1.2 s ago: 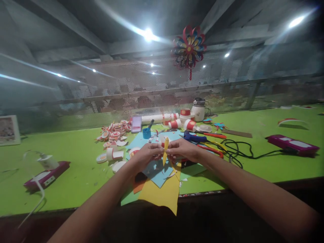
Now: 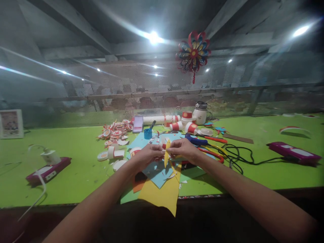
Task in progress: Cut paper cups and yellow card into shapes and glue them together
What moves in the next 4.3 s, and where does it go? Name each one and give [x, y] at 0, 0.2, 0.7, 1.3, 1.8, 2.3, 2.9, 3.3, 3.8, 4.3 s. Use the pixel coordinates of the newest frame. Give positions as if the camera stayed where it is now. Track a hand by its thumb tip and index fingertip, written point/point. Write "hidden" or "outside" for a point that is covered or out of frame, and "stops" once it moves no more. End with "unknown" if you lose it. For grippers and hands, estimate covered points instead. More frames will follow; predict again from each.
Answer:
narrow yellow card cutout with white attachment: [167, 153] [167, 153] [166, 154] [165, 155] [163, 147] [164, 147] [162, 148] [162, 148] [164, 146] [160, 142]
left hand: [169, 153]/[165, 156] [169, 154]/[165, 156] [168, 155]/[165, 156] [167, 157]/[164, 157] [166, 148]/[162, 150] [165, 146]/[162, 150] [165, 145]/[161, 151] [165, 145]/[160, 151] [164, 146]/[162, 149] [160, 142]/[157, 144]
right hand: [166, 150]/[168, 154] [166, 150]/[168, 154] [165, 151]/[169, 154] [164, 151]/[168, 155] [164, 145]/[166, 153] [162, 154]/[165, 160] [162, 155]/[166, 160] [164, 151]/[167, 156] [166, 148]/[167, 153] [167, 146]/[166, 152]

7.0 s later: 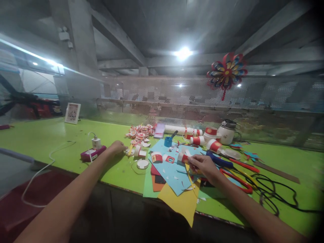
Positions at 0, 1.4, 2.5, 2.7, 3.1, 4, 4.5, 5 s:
small red-and-white paper cup panel: [170, 159] [170, 159] [171, 159] [171, 152] [177, 150] [172, 153] [169, 154] [171, 157]
left hand: [128, 143]/[126, 142] [231, 199]/[243, 221] [168, 158]/[168, 153] [170, 151]/[170, 145] [175, 149]/[174, 147] [172, 148]/[171, 148] [167, 148]/[169, 147] [154, 139]/[155, 137]
right hand: [187, 157]/[190, 166] [193, 151]/[192, 153] [192, 152]/[191, 151] [192, 153]/[191, 152] [192, 153]/[191, 153] [193, 152]/[192, 154] [194, 151]/[194, 151] [194, 152]/[194, 152]

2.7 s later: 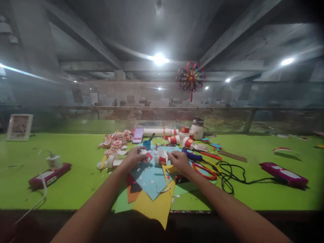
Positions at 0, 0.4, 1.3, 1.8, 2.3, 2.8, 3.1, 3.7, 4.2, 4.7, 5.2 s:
left hand: [147, 156]/[147, 149] [150, 153]/[149, 152] [148, 152]/[147, 153] [144, 153]/[146, 152] [129, 146]/[131, 144] [138, 161]/[135, 156] [139, 161]/[138, 158] [143, 164]/[142, 160] [138, 157]/[136, 158] [140, 150]/[139, 153] [149, 153]/[146, 158]
right hand: [166, 154]/[166, 153] [167, 154]/[167, 154] [167, 154]/[167, 155] [169, 152]/[169, 152] [169, 153]/[169, 153] [168, 154]/[169, 154] [168, 154]/[170, 157] [168, 155]/[171, 161] [168, 155]/[168, 154] stops

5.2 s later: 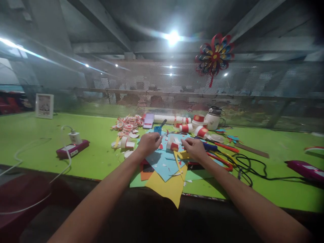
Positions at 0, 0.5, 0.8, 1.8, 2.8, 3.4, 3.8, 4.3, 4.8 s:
wide curled red-and-white paper cup strip: [173, 144] [173, 144] [172, 142] [174, 141] [173, 140] [151, 126] [147, 123] [155, 130] [152, 134]
left hand: [161, 137]/[158, 142] [154, 132]/[153, 136] [160, 139]/[163, 136] [170, 144]/[170, 149] [167, 137]/[162, 144] [152, 127]/[150, 131] [147, 128]/[148, 129] [152, 134]/[154, 134] [151, 134]/[154, 130]
right hand: [180, 140]/[181, 141] [177, 144]/[177, 143] [176, 143]/[175, 144] [184, 135]/[181, 137] [184, 137]/[181, 138] [188, 135]/[186, 134] [185, 141]/[185, 139] [186, 144]/[186, 143] [178, 150]/[178, 147]

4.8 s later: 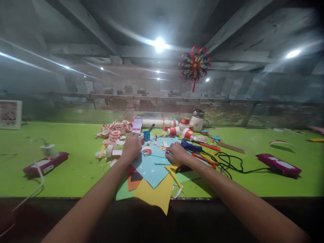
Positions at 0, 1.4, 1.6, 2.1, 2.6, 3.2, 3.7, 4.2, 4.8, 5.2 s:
tiny red-and-white paper cup scrap: [168, 153] [167, 146] [166, 145] [168, 149] [168, 147] [165, 147] [158, 138] stops
left hand: [139, 140]/[142, 136] [169, 146]/[167, 149] [169, 147]/[166, 149] [169, 150]/[170, 152] [169, 150]/[168, 151] [168, 152]/[166, 152] [162, 142]/[159, 143] [159, 141]/[157, 141] [159, 141]/[156, 141] [156, 139]/[154, 140]
right hand: [167, 155]/[167, 151] [166, 143]/[165, 143] [168, 141]/[165, 144] [167, 144]/[169, 148] [168, 141]/[166, 145] [165, 146]/[166, 149] [194, 134]/[194, 132] [210, 145]/[210, 142] unknown

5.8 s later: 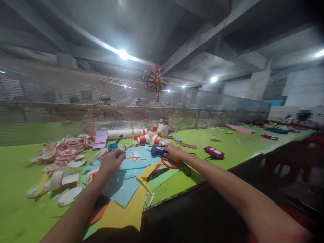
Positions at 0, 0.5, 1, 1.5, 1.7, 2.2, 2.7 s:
blue hot glue gun: [158, 152] [193, 129] [172, 144] [169, 144] stops
scissors with red and yellow handles: [168, 161] [168, 161] [168, 161] [164, 160] [162, 159] [160, 154] [121, 157]
left hand: [125, 154]/[125, 156] [128, 156]/[127, 157] [128, 157]/[127, 158] [128, 157]/[127, 158] [128, 156]/[127, 157] [124, 150]/[122, 152] [118, 146]/[118, 148]
right hand: [164, 153]/[162, 149] [198, 134]/[197, 130] [179, 149]/[178, 145] unknown

